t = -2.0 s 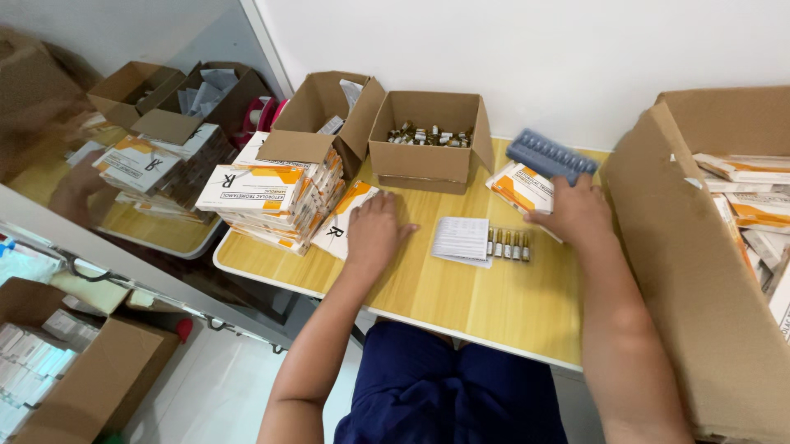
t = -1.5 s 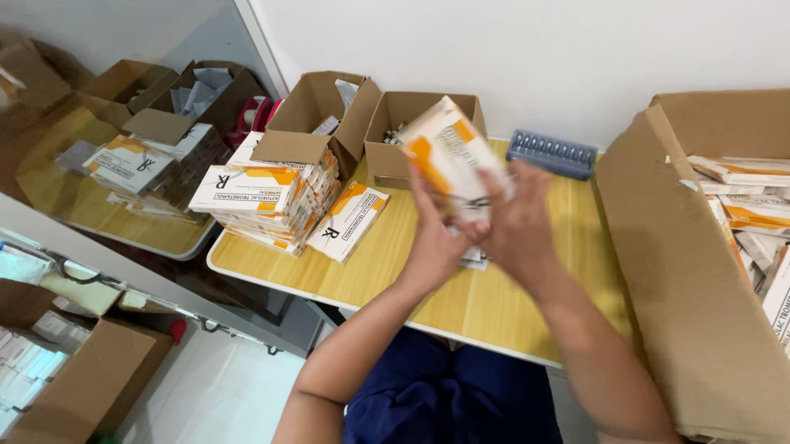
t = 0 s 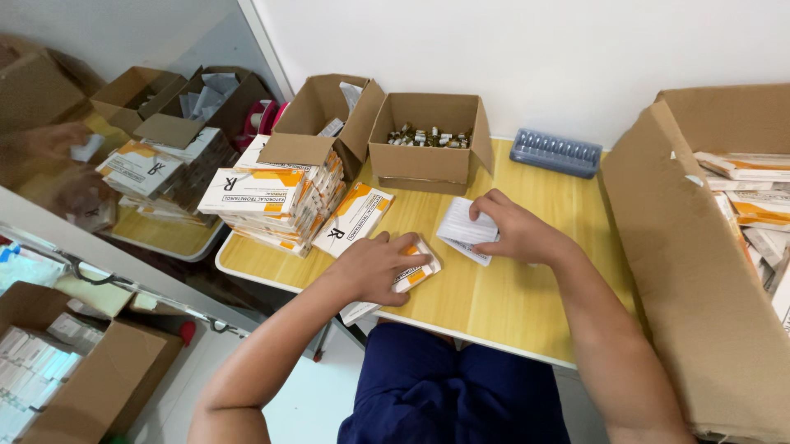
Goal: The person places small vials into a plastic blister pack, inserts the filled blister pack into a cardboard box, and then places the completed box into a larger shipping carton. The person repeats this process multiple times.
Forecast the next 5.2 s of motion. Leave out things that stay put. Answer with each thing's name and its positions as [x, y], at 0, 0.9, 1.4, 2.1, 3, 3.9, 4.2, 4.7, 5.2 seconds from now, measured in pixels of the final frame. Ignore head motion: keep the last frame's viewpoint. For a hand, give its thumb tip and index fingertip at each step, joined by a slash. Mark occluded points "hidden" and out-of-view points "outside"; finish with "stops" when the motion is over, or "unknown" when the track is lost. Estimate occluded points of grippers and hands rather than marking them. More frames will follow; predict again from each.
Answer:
white and orange medicine box: [395, 276] [401, 273] [397, 271] [401, 266] [476, 190] [474, 194] [480, 191] [365, 218] [353, 211]
folded paper leaflet: [467, 228] [471, 246] [459, 265] [447, 258] hidden hidden hidden hidden hidden
left hand: [401, 299]/[430, 262] [404, 299]/[440, 292] [405, 298]/[444, 293] [414, 293]/[435, 228] [508, 205]/[465, 162] [513, 207]/[457, 161] [507, 215]/[473, 158] [391, 236]/[377, 189] [379, 208]/[381, 182]
right hand: [478, 254]/[475, 222] [485, 268]/[471, 241] [473, 286]/[458, 261] [478, 248]/[482, 238] [500, 190]/[499, 180] [484, 208]/[483, 194] [488, 196]/[492, 189] [487, 189]/[492, 175] [478, 198]/[481, 189]

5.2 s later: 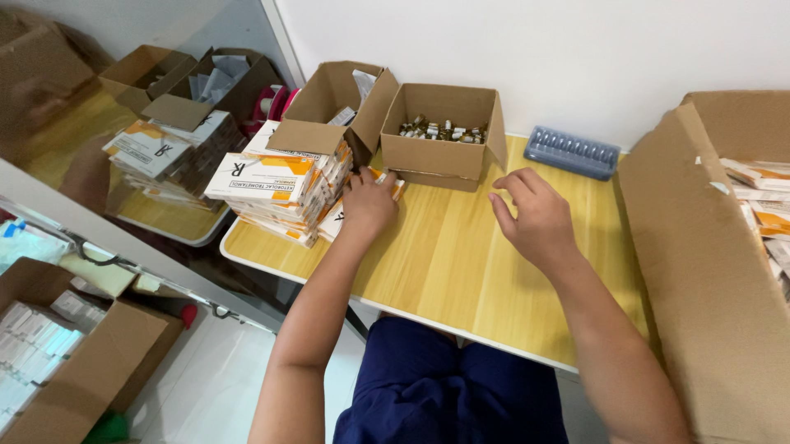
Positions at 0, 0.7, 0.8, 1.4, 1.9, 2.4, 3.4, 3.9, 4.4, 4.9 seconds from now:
white and orange medicine box: hidden outside outside outside [763, 65] [539, 130] [521, 258] [521, 258] [535, 191] [465, 162]
bluish stack of blister trays: [571, 153] [571, 153] [571, 153] [571, 153] [571, 153] [561, 162] [540, 180] [558, 190] [568, 160] [568, 160]
clear plastic blister tray: hidden hidden hidden hidden hidden hidden hidden [607, 123] [618, 106] [527, 225]
left hand: [387, 200]/[391, 174] [631, 245]/[652, 187] [686, 268]/[729, 210] [605, 222]/[614, 174] [576, 178]/[561, 127] [509, 133]/[514, 115] [542, 197]/[517, 141] [549, 208]/[518, 141] [541, 220]/[554, 172] [505, 238]/[526, 180]
right hand: [492, 196]/[496, 187] outside outside outside outside [585, 91]/[569, 100] [554, 179]/[558, 179] [637, 128]/[626, 135] [631, 124]/[627, 122] [531, 221]/[533, 228]

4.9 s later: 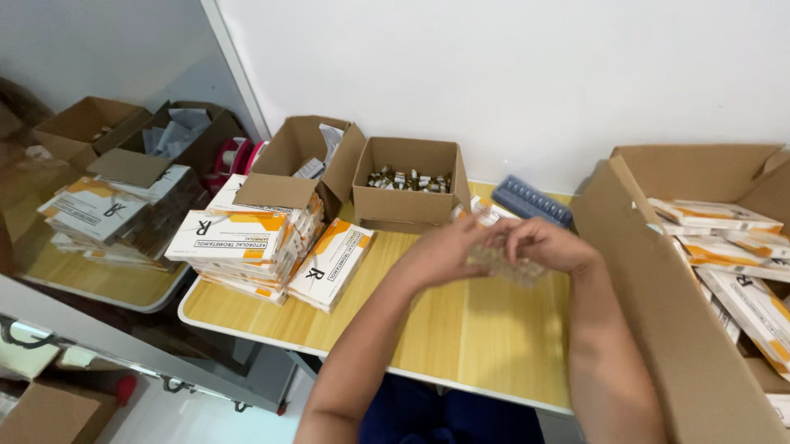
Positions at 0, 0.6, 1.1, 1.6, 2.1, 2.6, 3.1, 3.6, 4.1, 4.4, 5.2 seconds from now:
clear plastic blister tray: [506, 260] [428, 270] [428, 270] [428, 270] [428, 270] [428, 270] [421, 275] [439, 277] [441, 277] [437, 274] [446, 275]
small amber vial: hidden hidden hidden hidden [381, 201] [385, 238] [387, 271] [402, 270] [408, 272] [401, 273] [401, 273]
small amber vial: hidden hidden hidden hidden [393, 228] [386, 284] [384, 291] [390, 295] [407, 295] [389, 260] [400, 235]
small amber vial: hidden hidden hidden hidden [431, 233] [413, 253] [406, 272] [433, 259] [437, 258] [445, 249] [444, 252]
small amber vial: hidden hidden hidden [424, 153] [426, 220] [403, 242] [398, 258] [421, 250] [426, 246] [435, 237] [435, 239]
left hand: [487, 273]/[502, 219] [387, 161]/[389, 162] [395, 172]/[395, 170] [389, 140]/[392, 138] [386, 204]/[384, 192] [389, 262]/[386, 257] [389, 270]/[385, 262] [396, 273]/[396, 269] [411, 272]/[409, 268] [391, 239]/[389, 237] [415, 260]/[402, 254]
right hand: [508, 256]/[511, 263] [429, 169]/[429, 168] [421, 171]/[423, 173] [428, 154]/[428, 151] [441, 223]/[434, 219] [416, 247]/[416, 239] [409, 265]/[408, 260] [434, 250]/[431, 243] [438, 249]/[438, 244] [448, 241]/[449, 234] [444, 244]/[445, 238]

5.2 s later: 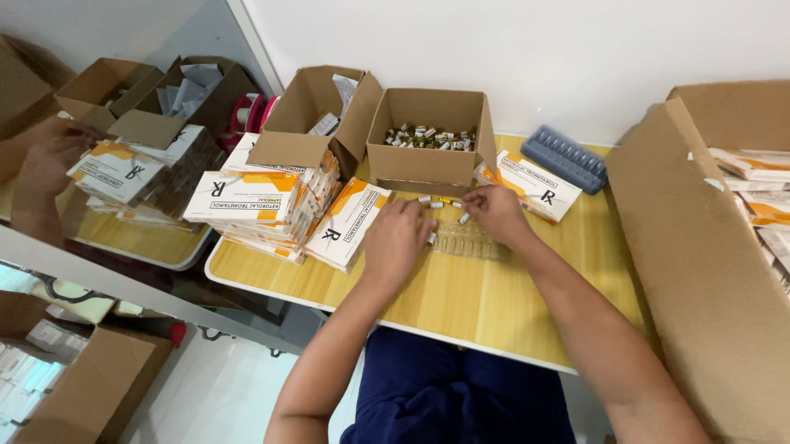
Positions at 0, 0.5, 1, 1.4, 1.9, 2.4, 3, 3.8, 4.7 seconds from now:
clear plastic blister tray: [467, 242] [459, 246] [451, 249] [457, 257] [459, 256] [452, 243] [438, 241] [445, 245] [453, 238]
small amber vial: [465, 217] [443, 221] [427, 240] [421, 242] [411, 267] stops
small amber vial: [456, 203] hidden hidden hidden [446, 208] [451, 213] [423, 244] [416, 260] [416, 260]
small amber vial: [436, 205] [436, 205] [436, 205] [436, 205] [436, 205] [436, 205] [436, 205] [451, 217] [439, 246]
left hand: [434, 226]/[420, 220] [420, 236]/[410, 239] [419, 239]/[416, 232] [417, 238]/[419, 231] [412, 242]/[418, 238] [430, 249]/[416, 236] [439, 261]/[422, 236] [412, 209]/[414, 204] [430, 215]/[429, 213]
right hand: [465, 208]/[467, 202] [446, 214]/[445, 214] [435, 233]/[433, 230] [433, 239]/[430, 237] [456, 209]/[450, 205] [458, 215]/[459, 207] [437, 245]/[441, 241] [455, 224]/[454, 218] [445, 249]/[451, 247]

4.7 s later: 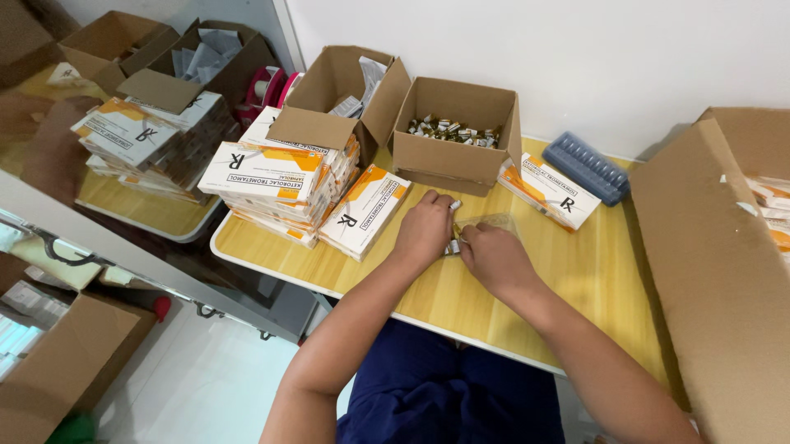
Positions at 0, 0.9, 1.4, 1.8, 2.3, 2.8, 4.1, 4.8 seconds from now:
clear plastic blister tray: [473, 236] [456, 254] [452, 253] [453, 249] [461, 237] [461, 237] [469, 239] [465, 243]
small amber vial: [454, 206] [477, 213] [459, 246] [451, 256] [465, 248] stops
small amber vial: hidden hidden hidden hidden hidden hidden [476, 231] [471, 247]
left hand: [450, 210]/[449, 208] [468, 215]/[471, 204] [447, 232]/[443, 228] [445, 228]/[444, 226] [456, 177]/[452, 170] [442, 141]/[444, 135] [460, 268]/[455, 205] [471, 240]/[475, 186]
right hand: [463, 245]/[469, 244] [477, 219]/[479, 208] [462, 250]/[466, 247] [462, 259]/[460, 258] [511, 207]/[513, 206] [514, 200]/[518, 200] [477, 219]/[478, 219] [476, 246]/[475, 245]

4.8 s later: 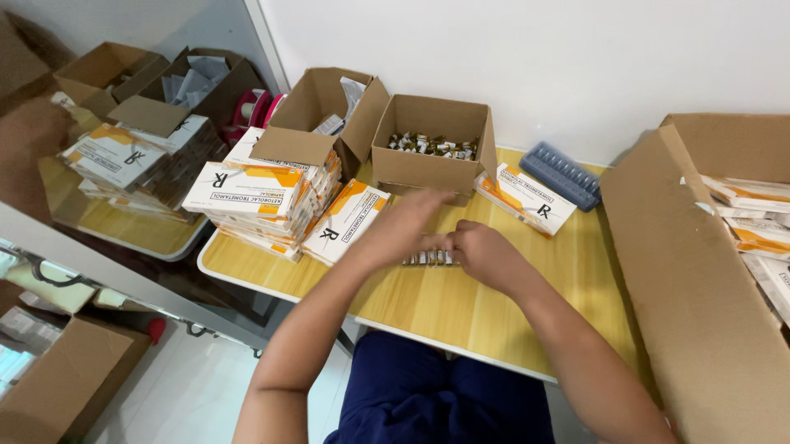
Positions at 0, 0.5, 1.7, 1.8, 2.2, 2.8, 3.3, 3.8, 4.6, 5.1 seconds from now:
clear plastic blister tray: [442, 252] [443, 250] [445, 255] [445, 255] [446, 257] [445, 258] [448, 263] [461, 256] [462, 241] [448, 222]
small amber vial: hidden hidden [476, 188] [472, 199] [450, 259] [458, 265] stops
small amber vial: hidden hidden hidden hidden hidden hidden [450, 212] [478, 251] [467, 239] [473, 221]
left hand: [446, 248]/[448, 196] [411, 157]/[414, 157] [466, 202]/[466, 195] [464, 216]/[461, 207] [454, 219]/[451, 213] [450, 216]/[448, 213] [447, 202]/[452, 198] [465, 221]/[469, 208] [461, 207]/[466, 195] [424, 127]/[424, 128]
right hand: [453, 254]/[453, 253] [450, 242]/[453, 237] [484, 197]/[490, 175] [478, 206]/[480, 198] [459, 256]/[459, 252] [460, 263]/[460, 257] [470, 214]/[470, 203] [488, 234]/[484, 232] [467, 247]/[471, 235] [474, 210]/[480, 204]

